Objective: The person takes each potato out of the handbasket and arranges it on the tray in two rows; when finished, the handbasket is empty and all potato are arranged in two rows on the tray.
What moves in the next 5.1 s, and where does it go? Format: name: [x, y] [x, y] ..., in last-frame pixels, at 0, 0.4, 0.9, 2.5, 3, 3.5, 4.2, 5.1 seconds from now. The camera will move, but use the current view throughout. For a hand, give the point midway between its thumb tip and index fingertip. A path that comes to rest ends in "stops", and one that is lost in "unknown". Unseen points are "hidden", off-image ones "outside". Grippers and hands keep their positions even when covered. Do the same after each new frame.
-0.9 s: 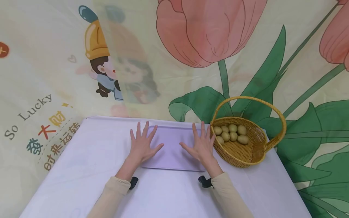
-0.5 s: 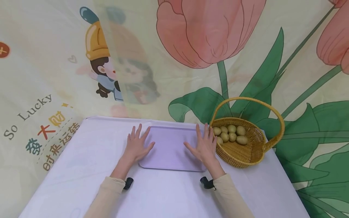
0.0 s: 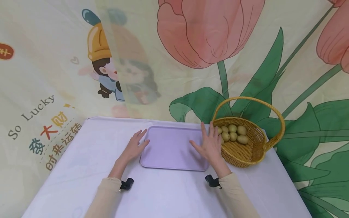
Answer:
small yellow-brown potato: [243, 139] [243, 139] hidden [242, 141] [242, 139] [229, 131] [199, 125] [168, 138]
left hand: [146, 135] [147, 140] [146, 141] stops
right hand: [196, 132] [206, 128] [229, 127] [242, 140] [239, 140] [228, 129] [198, 124] [168, 136]

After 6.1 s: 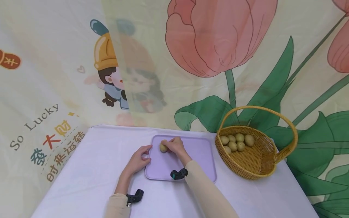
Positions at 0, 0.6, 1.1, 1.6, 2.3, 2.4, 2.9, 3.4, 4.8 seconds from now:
right hand: [163, 146] [168, 142] [182, 135] [206, 127] [241, 135] [243, 137] [250, 137] [251, 137] [248, 132]

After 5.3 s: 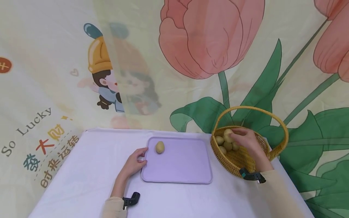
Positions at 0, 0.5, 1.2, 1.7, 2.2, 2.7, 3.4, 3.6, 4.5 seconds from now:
small yellow-brown potato: [228, 135] [215, 135] [187, 140] [181, 147] [175, 147] [171, 146] stops
right hand: [230, 132] [217, 131] [187, 138] [180, 144] [175, 144] [170, 144] [169, 145] [171, 144] [209, 130]

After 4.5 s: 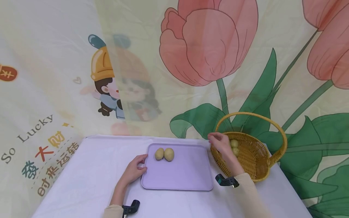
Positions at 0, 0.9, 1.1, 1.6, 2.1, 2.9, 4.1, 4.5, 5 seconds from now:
small yellow-green potato: [236, 151] [236, 151] [234, 152] [234, 152] [235, 152] [216, 144] [178, 154] stops
right hand: [208, 136] [240, 148] [239, 149] [236, 151] [236, 150] [217, 143] [178, 153] stops

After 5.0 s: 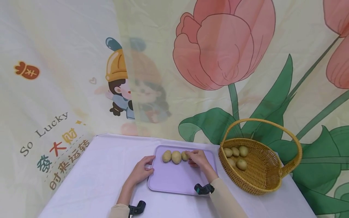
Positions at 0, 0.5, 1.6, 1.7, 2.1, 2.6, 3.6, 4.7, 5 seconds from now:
right hand: [186, 155] [187, 156] [186, 157] [186, 158] [186, 158] [187, 156] [192, 154] [241, 152] [245, 157]

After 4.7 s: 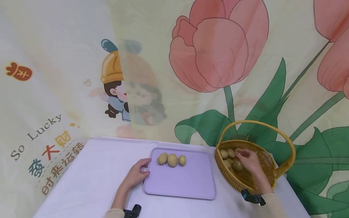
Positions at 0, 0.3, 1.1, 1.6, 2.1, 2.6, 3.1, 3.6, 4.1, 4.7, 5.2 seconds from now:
small yellow-brown potato: [237, 165] [237, 165] [237, 166] [237, 163] [237, 159] [231, 154] [219, 152] [201, 153] [192, 160] stops
right hand: [236, 153] [241, 158] [238, 164] [240, 162] [239, 158] [232, 153] [219, 151] [201, 153] [191, 160] stops

